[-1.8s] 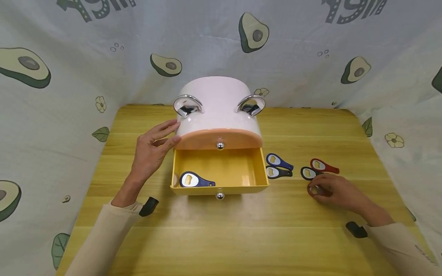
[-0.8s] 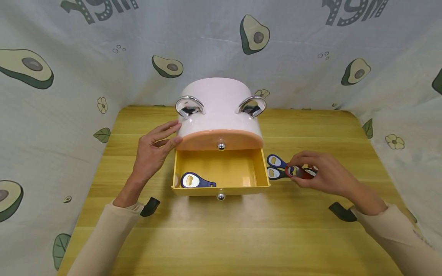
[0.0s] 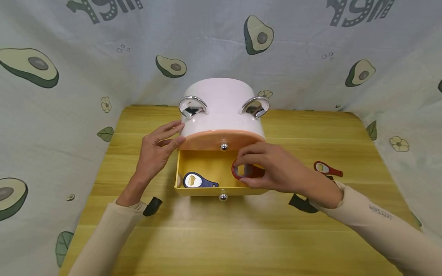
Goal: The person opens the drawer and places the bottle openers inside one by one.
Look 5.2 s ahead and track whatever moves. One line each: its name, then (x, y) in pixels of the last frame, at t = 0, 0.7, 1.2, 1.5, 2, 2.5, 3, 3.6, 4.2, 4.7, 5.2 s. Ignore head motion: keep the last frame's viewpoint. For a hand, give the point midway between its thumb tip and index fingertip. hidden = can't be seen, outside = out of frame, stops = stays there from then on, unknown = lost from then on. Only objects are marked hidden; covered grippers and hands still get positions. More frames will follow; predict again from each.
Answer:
red bottle opener: (247, 171) (238, 176) stops
black bottle opener: (280, 175) (280, 175) (280, 175) (280, 175) (280, 174) (279, 176) (280, 176) (286, 167) (283, 159) (258, 161) (230, 172)
right hand: (248, 175) (244, 176) (276, 163) (291, 165) (291, 176) (282, 179) (283, 181) (291, 172) (288, 164) (264, 169) (234, 180)

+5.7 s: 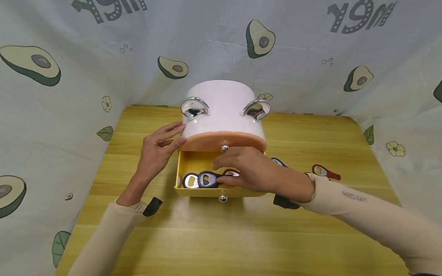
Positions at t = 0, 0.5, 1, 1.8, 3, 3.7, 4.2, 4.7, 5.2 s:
blue bottle opener: (279, 163) (279, 163) (279, 163) (280, 166) (283, 158) (284, 151) (258, 167) (243, 173) (231, 159)
right hand: (225, 177) (266, 160) (286, 149) (287, 161) (288, 161) (287, 155) (263, 174) (247, 179) (248, 189)

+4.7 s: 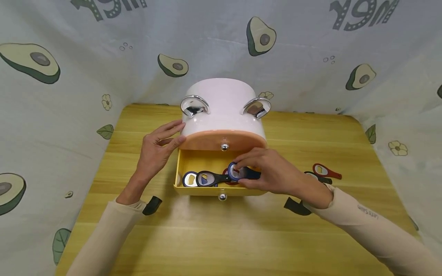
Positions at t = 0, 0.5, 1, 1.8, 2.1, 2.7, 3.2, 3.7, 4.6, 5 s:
blue bottle opener: (242, 172) (231, 158) (231, 158) (231, 158) hidden hidden hidden hidden hidden hidden
yellow drawer: (223, 172) (223, 172) (223, 172) (223, 168) (223, 161) (223, 155) stops
right hand: (246, 178) (247, 189) (231, 205) (229, 194) (228, 178) (228, 163) (229, 173) stops

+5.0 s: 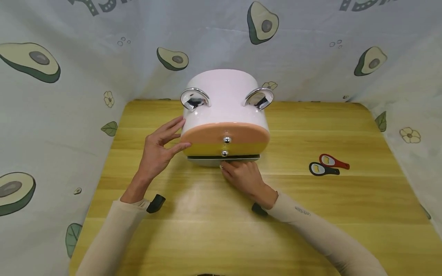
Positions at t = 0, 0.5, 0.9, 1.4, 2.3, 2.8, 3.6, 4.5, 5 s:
gray-green drawer: (223, 161) (224, 169) (225, 172) stops
red bottle opener: (333, 162) (333, 162) (333, 162) (333, 162) (334, 160) (335, 158) (319, 156) (255, 168) (225, 173)
right hand: (230, 167) (232, 186) (234, 195) (282, 188) (345, 164) (345, 166) (330, 163) (266, 174) (270, 169)

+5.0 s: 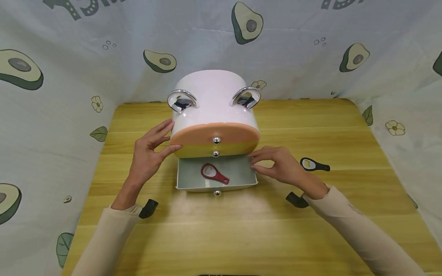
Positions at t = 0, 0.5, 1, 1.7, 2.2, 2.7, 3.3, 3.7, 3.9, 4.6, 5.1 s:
black bottle opener: (314, 165) (314, 165) (314, 164) (312, 165) (304, 165) (283, 163) (247, 168) (234, 173) (218, 172) stops
right hand: (261, 167) (299, 163) (314, 167) (317, 168) (310, 170) (290, 168) (253, 174) (249, 172) (249, 173) (226, 203) (223, 197)

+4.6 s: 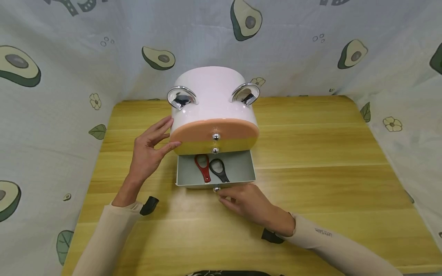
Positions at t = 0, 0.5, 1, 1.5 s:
gray-green drawer: (215, 170) (216, 170) (215, 165) (214, 160)
right hand: (226, 199) (223, 194) (222, 182) (221, 172)

